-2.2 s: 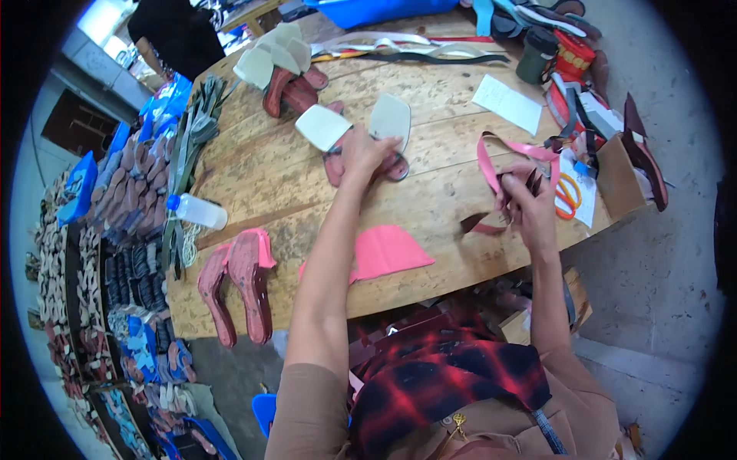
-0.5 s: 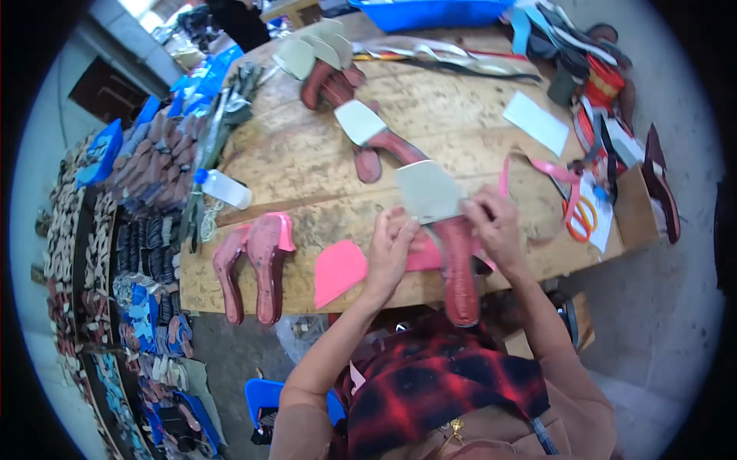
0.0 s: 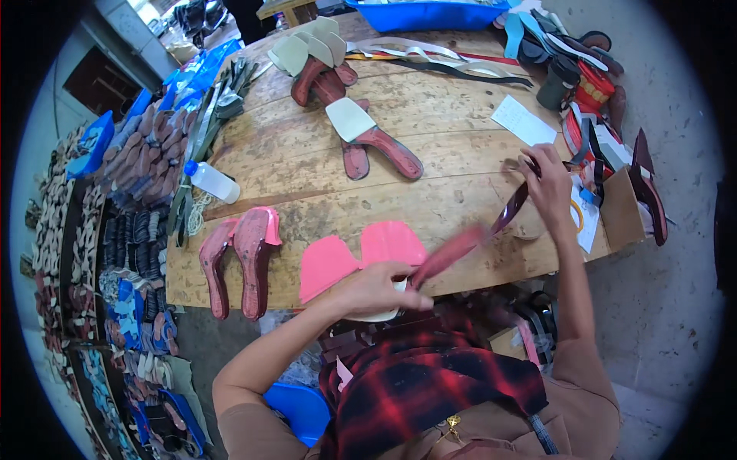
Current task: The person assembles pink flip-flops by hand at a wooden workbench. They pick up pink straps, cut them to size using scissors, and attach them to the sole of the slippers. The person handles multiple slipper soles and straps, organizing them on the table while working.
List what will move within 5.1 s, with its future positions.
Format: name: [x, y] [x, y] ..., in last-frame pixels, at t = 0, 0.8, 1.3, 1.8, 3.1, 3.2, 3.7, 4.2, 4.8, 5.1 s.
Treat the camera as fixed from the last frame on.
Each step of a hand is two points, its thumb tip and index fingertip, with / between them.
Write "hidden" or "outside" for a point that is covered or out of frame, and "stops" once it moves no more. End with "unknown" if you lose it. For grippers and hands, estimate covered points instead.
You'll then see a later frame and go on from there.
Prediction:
maroon sole with white toe pad: [420, 276] [428, 286] [424, 290] [430, 296] [379, 293] [372, 279] [410, 299] [416, 312] [409, 299] [410, 306]
long pink and maroon strip: [509, 209] [481, 224] [483, 213] [488, 211] [493, 221] [496, 234] [474, 219] [488, 235] stops
small black thread snips: [532, 167] hidden hidden [497, 232] [506, 247] [503, 268] [496, 232] [462, 269] [474, 271] [456, 267]
left hand: [426, 303]/[415, 281] [419, 324]/[433, 285] [435, 318]/[436, 273] [441, 315]/[440, 262] [414, 307]/[412, 252] [414, 285]/[405, 233] [440, 278]/[442, 247] [437, 287]/[446, 279] [437, 280]/[436, 251] [432, 284]/[433, 255]
right hand: [525, 161]/[523, 156] [484, 257]/[464, 251] [455, 218]/[429, 230] [484, 227]/[472, 232] [492, 229]/[477, 232] [492, 250]/[476, 252] [472, 223]/[469, 230] [442, 267]/[433, 260] [458, 257]/[446, 267] [429, 266]/[439, 267]

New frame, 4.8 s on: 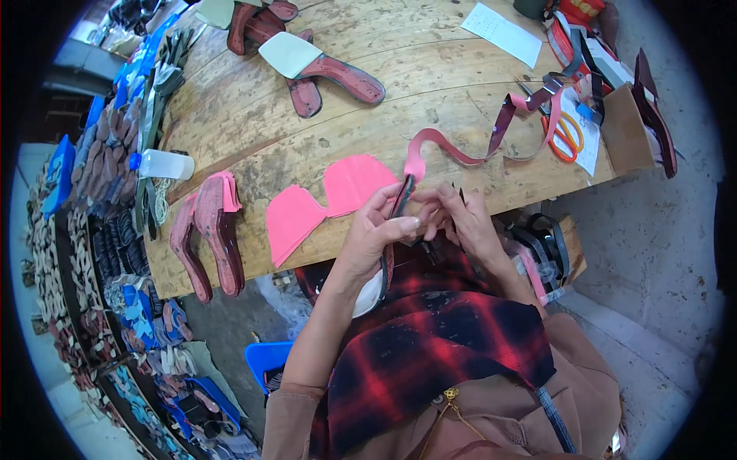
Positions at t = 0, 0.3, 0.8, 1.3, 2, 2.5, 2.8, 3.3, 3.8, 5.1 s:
maroon sole with white toe pad: [386, 247] [386, 258] [372, 246] [342, 194] [418, 221] [458, 158] [427, 203] [431, 208] [457, 239] [402, 251]
long pink and maroon strip: [470, 160] [469, 165] [466, 148] [478, 172] [479, 146] [456, 131] [500, 119] [506, 132] [484, 136] [487, 114]
small black thread snips: [458, 204] [435, 203] [458, 179] [463, 216] [468, 196] [472, 201] hidden hidden hidden hidden
left hand: [414, 222]/[410, 184] [407, 229]/[407, 190] [416, 260]/[395, 198] [392, 180]/[353, 129] [375, 132]/[375, 122] [381, 173]/[372, 156] [408, 271]/[406, 200] [422, 265]/[412, 202] [452, 306]/[438, 218] [397, 312]/[406, 212]
right hand: [436, 189]/[424, 202] [400, 207]/[414, 205] [450, 141]/[413, 150] [430, 192]/[405, 193] [443, 187]/[422, 181] [484, 192]/[442, 127] [443, 162]/[410, 171] [427, 235]/[431, 179] [469, 163]/[473, 167] [474, 164]/[465, 152]

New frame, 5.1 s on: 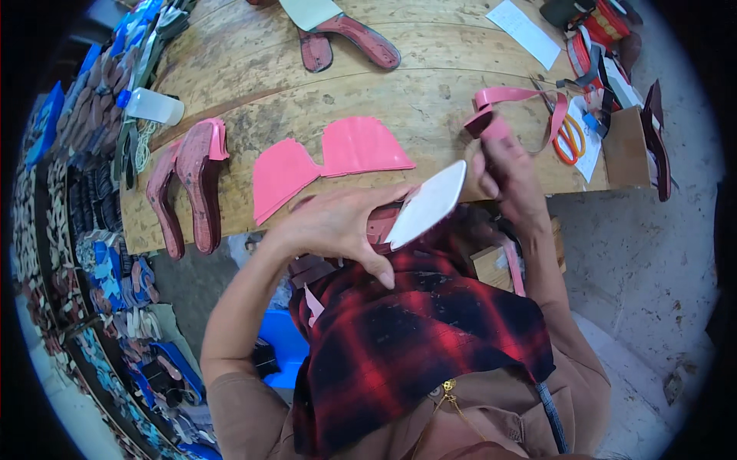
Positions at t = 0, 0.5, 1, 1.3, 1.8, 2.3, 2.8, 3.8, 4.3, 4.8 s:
maroon sole with white toe pad: [403, 219] [405, 227] [373, 222] [307, 206] [175, 264] [216, 241] [199, 223] [337, 235] [336, 239] [326, 222]
small black thread snips: hidden hidden hidden hidden hidden hidden hidden [295, 176] [306, 194] hidden
pink and maroon toe cover piece: [363, 146] [363, 146] [363, 146] [363, 146] [363, 146] [363, 146] [363, 146] [363, 146] [363, 146] [293, 152]
left hand: [390, 283]/[412, 179] [387, 205]/[388, 226] [348, 207]/[358, 190] [269, 171]/[290, 172] [141, 272]/[150, 254] [179, 230]/[202, 205] [161, 240]/[202, 198] [344, 256]/[335, 234] [340, 261]/[336, 235] [326, 234]/[317, 213]
right hand: [487, 145]/[478, 132] [424, 173]/[411, 164] [376, 169]/[359, 159] [320, 163]/[317, 149] [238, 269]/[243, 261] [232, 225]/[231, 214] [282, 257]/[293, 258] [289, 187]/[283, 170] [309, 192]/[292, 181] [285, 136]/[285, 134]

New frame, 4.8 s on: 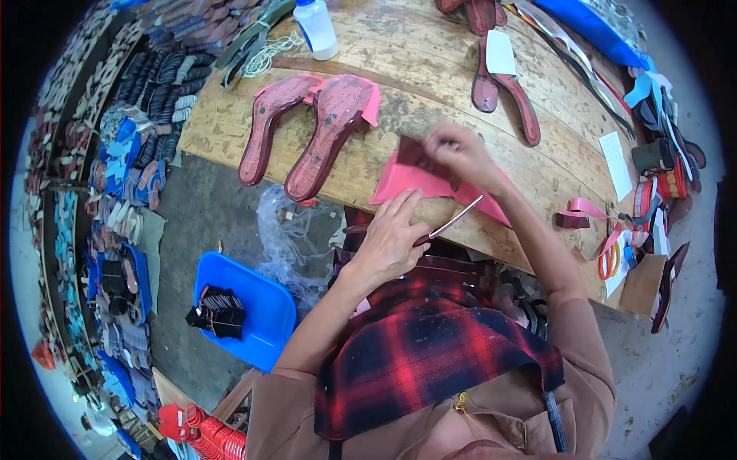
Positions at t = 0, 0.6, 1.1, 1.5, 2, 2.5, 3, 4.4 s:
maroon sole with white toe pad: [432, 236] [434, 207] [456, 228] [456, 229] [450, 227] [450, 226] [467, 244] [322, 156]
small black thread snips: hidden hidden [509, 215] [510, 223] [508, 222] [503, 221] [517, 238] [585, 229]
pink and maroon toe cover piece: [428, 161] [451, 192] [468, 194] [467, 201] [464, 200] [469, 210] [467, 219] [330, 91]
left hand: [425, 246]/[428, 225] [449, 226]/[450, 208] [446, 256]/[450, 238] [442, 260]/[451, 248] [437, 255]/[444, 237] [448, 233]/[445, 204] [435, 232]/[450, 232] [311, 180]/[355, 170]
right hand: [442, 147]/[439, 144] [504, 188]/[503, 177] [503, 195]/[485, 199] [506, 200]/[485, 205] [507, 198]/[484, 203] [497, 202]/[483, 227] [508, 219]/[496, 232] [579, 223]/[581, 221]

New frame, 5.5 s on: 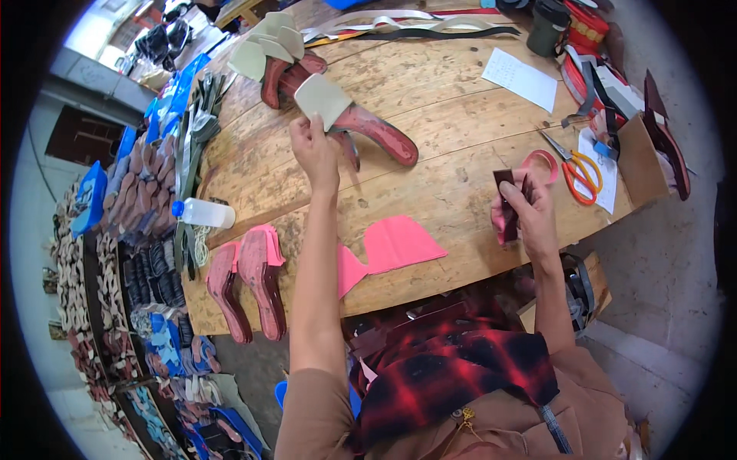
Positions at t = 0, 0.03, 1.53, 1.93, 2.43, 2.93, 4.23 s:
maroon sole with white toe pad: [352, 118] [354, 114] [445, 251] [430, 247] [445, 296] [443, 281] [399, 284]
long pink and maroon strip: [518, 190] [521, 191] [489, 188] [515, 201] [478, 233] [467, 208] [467, 206]
small black thread snips: [526, 191] [526, 191] hidden hidden [497, 236] [480, 262] [467, 214]
left hand: [318, 121]/[311, 120] [319, 117]/[317, 114] [423, 265]/[444, 217] [447, 270]/[437, 249] [440, 347]/[438, 290] [464, 305]/[458, 265] [459, 296]/[419, 216]
right hand: [504, 181]/[497, 176] [503, 184]/[496, 181] [451, 219]/[450, 228] [581, 103]/[577, 92] [471, 234]/[472, 242] [480, 223]/[449, 227] [453, 193]/[419, 194]

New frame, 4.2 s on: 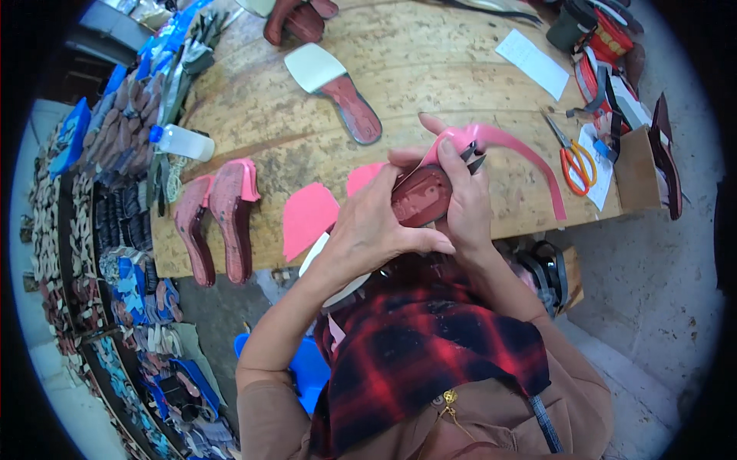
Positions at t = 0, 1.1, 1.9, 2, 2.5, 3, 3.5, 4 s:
maroon sole with white toe pad: [386, 224] [419, 182] [446, 197] [468, 176] [456, 193] [470, 232] [449, 214] [405, 257]
long pink and maroon strip: [484, 136] [495, 150] [492, 161] [488, 145] [465, 150] [483, 162] [471, 144] [456, 164]
small black thread snips: [471, 160] [483, 163] hidden hidden hidden [514, 167] hidden hidden
left hand: [449, 246]/[417, 157] [451, 147]/[406, 96] [393, 133]/[403, 132] [392, 138]/[398, 135] [463, 244]/[452, 161] [481, 303]/[467, 208] [461, 282]/[457, 178] [406, 321]/[430, 221]
right hand: [461, 135]/[424, 131] [450, 141]/[443, 125] [435, 249]/[463, 173] [465, 224]/[479, 168] [472, 242]/[462, 152] [493, 157]/[495, 174] [492, 151]/[480, 155] [459, 212]/[427, 202]

